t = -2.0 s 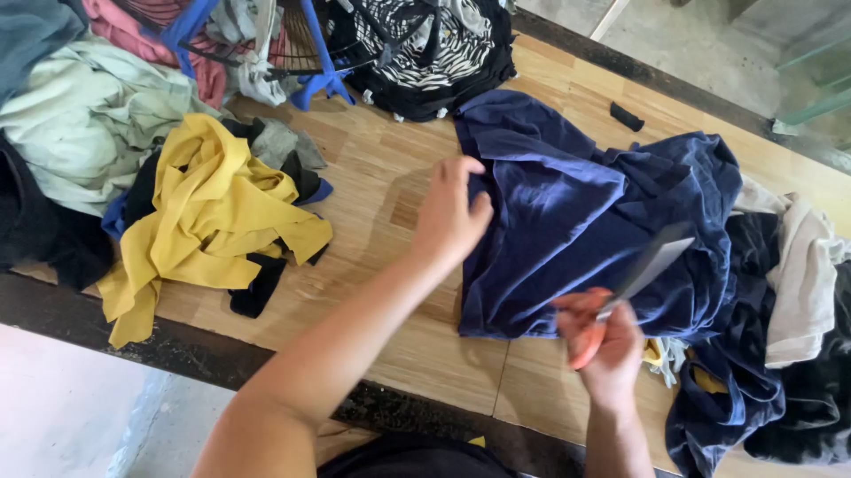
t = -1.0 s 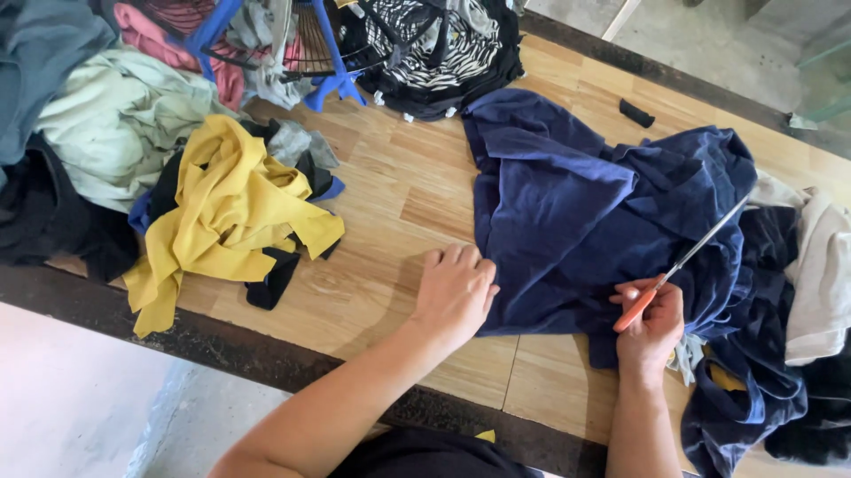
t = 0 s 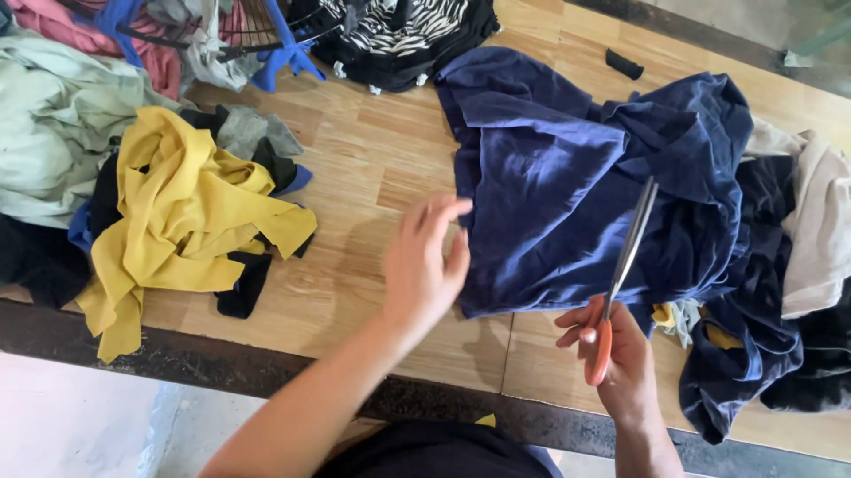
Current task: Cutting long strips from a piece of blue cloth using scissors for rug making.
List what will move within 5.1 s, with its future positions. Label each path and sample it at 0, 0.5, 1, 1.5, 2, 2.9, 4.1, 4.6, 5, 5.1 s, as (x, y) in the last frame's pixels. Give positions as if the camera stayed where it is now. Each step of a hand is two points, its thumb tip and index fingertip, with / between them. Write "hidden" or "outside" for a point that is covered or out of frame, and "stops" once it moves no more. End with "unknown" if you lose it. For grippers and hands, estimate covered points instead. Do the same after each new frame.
orange-handled scissors: (612, 295) (595, 276) (606, 270) (591, 306) (603, 289) (645, 228) (653, 208) (554, 279) (529, 268) (527, 259)
navy blue cloth: (594, 186) (594, 188) (590, 192) (596, 184) (590, 186) (593, 184) (612, 153) (621, 129) stops
left hand: (461, 232)/(464, 203) (492, 151)/(475, 155) (467, 166)/(452, 155) (498, 331)/(505, 313) (471, 272)/(474, 270) (446, 218)/(465, 221) (464, 176)/(484, 127) (492, 183)/(493, 127) (505, 198)/(505, 134) (508, 206)/(504, 136)
right hand: (580, 326)/(577, 307) (580, 301)/(605, 288) (585, 298)/(615, 291) (572, 345)/(565, 335) (538, 315)/(560, 300) (610, 238)/(605, 228) (635, 221)/(608, 225) (588, 306)/(532, 308) (543, 287)/(506, 311) (537, 277)/(504, 305)

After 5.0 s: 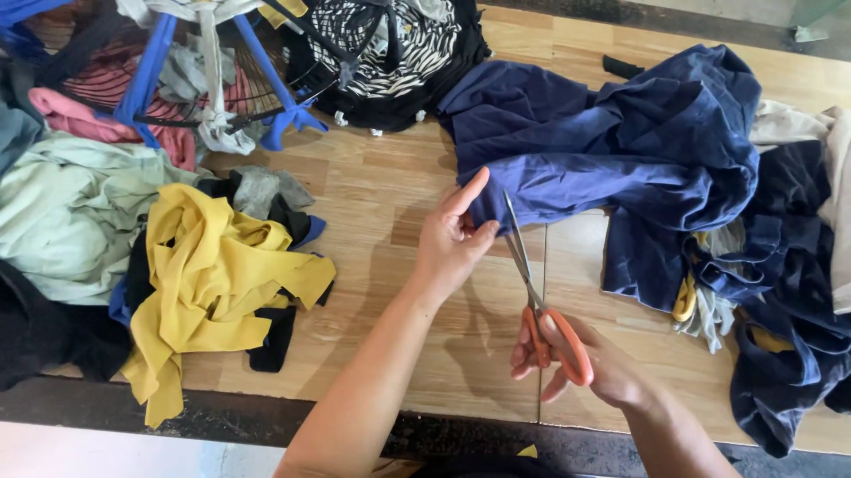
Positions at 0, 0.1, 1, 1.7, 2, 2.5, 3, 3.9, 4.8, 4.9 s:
orange-handled scissors: (533, 295) (530, 287) (535, 299) (543, 293) (546, 293) (546, 299) (550, 314) (555, 317) stops
left hand: (499, 228)/(488, 168) (503, 236)/(486, 171) (504, 231)/(478, 168) (515, 237)/(511, 242) (519, 256)/(512, 257) (515, 248)/(513, 247) (491, 212)/(496, 200) (505, 241)/(497, 191) (496, 217)/(483, 185) (477, 208)/(485, 205)
right hand: (548, 314)/(519, 340) (541, 304)/(515, 334) (538, 320)/(523, 337) (551, 321)/(527, 329) (564, 320)/(536, 340) (559, 327)/(546, 350) (555, 339)/(556, 364) stops

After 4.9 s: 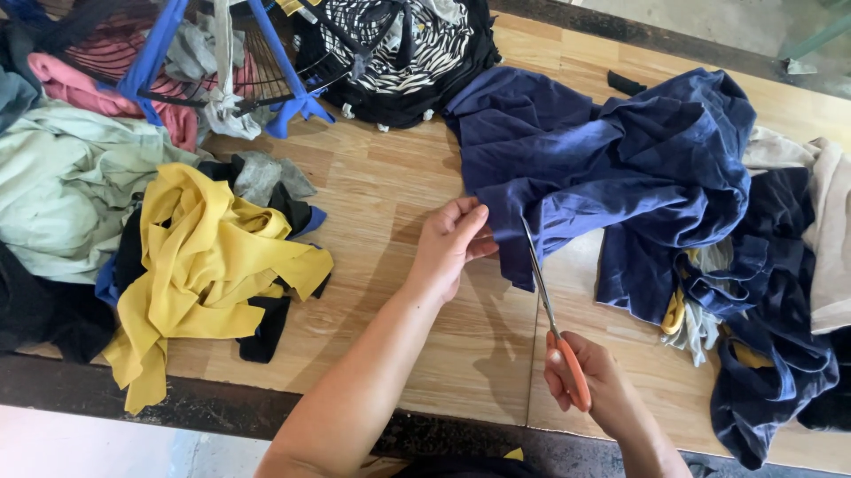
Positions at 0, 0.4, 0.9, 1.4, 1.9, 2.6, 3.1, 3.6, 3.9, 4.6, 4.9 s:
left hand: (484, 207)/(490, 206) (492, 210)/(483, 223) (507, 222)/(508, 216) (497, 217)/(484, 225) (505, 226)/(488, 217) (490, 213)/(472, 203) (485, 209)/(499, 240) (501, 221)/(499, 202) (510, 232)/(509, 211) (503, 231)/(506, 201) (500, 225)/(506, 197)
right hand: (551, 348)/(547, 365) (550, 354)/(544, 369) (552, 351)/(542, 363) (552, 352)/(540, 372) (566, 346)/(525, 355) (544, 354)/(530, 366) (549, 348)/(538, 368) (545, 357)/(535, 373) (566, 356)/(525, 355) (569, 353)/(530, 361) (566, 361)/(529, 372)

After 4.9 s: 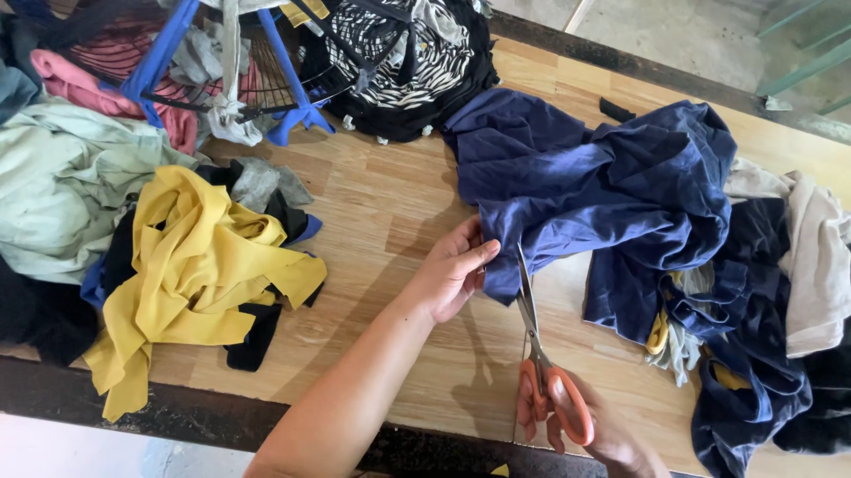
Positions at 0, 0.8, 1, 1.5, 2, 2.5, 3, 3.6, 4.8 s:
left hand: (499, 243)/(504, 216) (507, 252)/(508, 252) (507, 252)/(497, 257) (497, 233)/(501, 232) (496, 239)/(487, 237) (495, 235)/(487, 254) (500, 239)/(492, 235) (506, 251)/(501, 235) (488, 236)/(476, 230)
right hand: (558, 378)/(520, 388) (553, 372)/(534, 387) (555, 373)/(535, 386) (539, 378)/(536, 397) (540, 379)/(533, 402) (542, 381)/(536, 404) (545, 385)/(536, 408) (560, 368)/(521, 376) (534, 360)/(528, 386)

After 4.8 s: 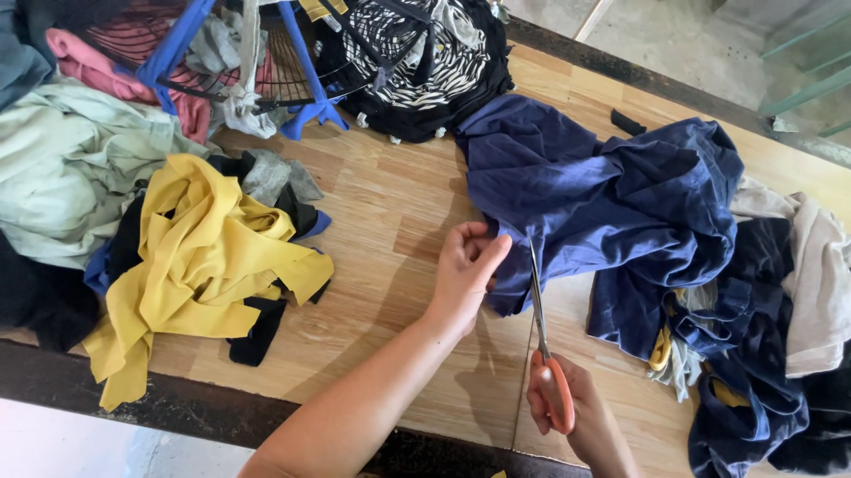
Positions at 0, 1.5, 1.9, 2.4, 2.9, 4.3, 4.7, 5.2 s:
orange-handled scissors: (543, 341) (536, 325) (538, 328) (540, 344) (545, 326) (552, 337) (646, 296) (638, 147)
left hand: (503, 238)/(490, 230) (515, 250)/(509, 255) (516, 252)/(510, 256) (518, 254)/(515, 259) (529, 271)/(534, 267) (519, 252)/(510, 252) (510, 247)/(506, 219) (513, 246)/(507, 253)
right hand: (542, 364)/(533, 389) (551, 352)/(518, 364) (545, 356)/(524, 376) (543, 369)/(533, 395) (560, 346)/(525, 362) (558, 359)/(544, 380) (641, 334)/(621, 333) (628, 166)/(650, 173)

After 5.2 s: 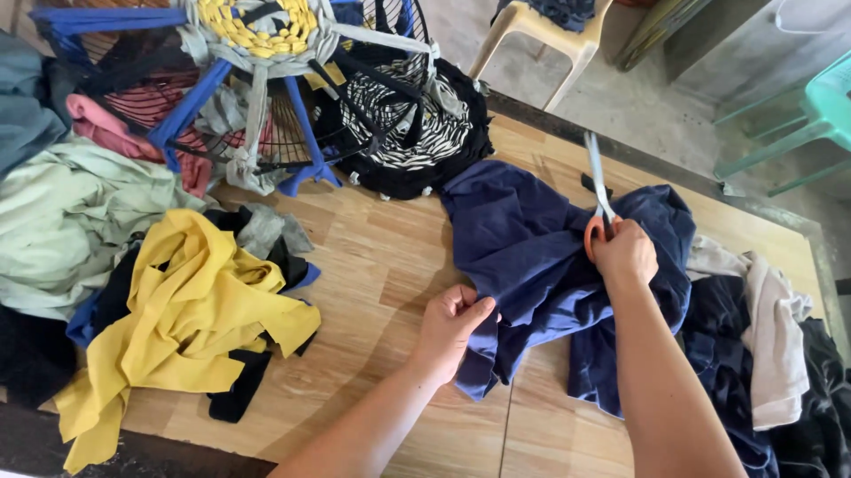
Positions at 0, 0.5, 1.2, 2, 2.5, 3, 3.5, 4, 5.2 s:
orange-handled scissors: (604, 208) (726, 265) (559, 349) (619, 355) (599, 356) (556, 345) (565, 347) (553, 462) (529, 407)
navy blue cloth: (558, 259) (581, 273) (591, 283) (592, 283) (594, 283) (589, 277) (582, 277) (574, 267) (558, 266)
left hand: (494, 301)/(487, 307) (502, 330)/(503, 288) (519, 352)/(542, 340) (495, 285)/(466, 269) (508, 227)/(507, 226) (474, 300)/(478, 301) (512, 329)/(506, 333) (498, 318)/(483, 304) (494, 320)/(474, 292)
right hand: (596, 225)/(616, 232) (711, 299)/(723, 310) (525, 378)/(538, 357) (560, 389)/(567, 361) (546, 396)/(553, 369) (514, 381)/(526, 367) (532, 393)/(530, 379) (570, 475)/outside (536, 428)/(527, 453)

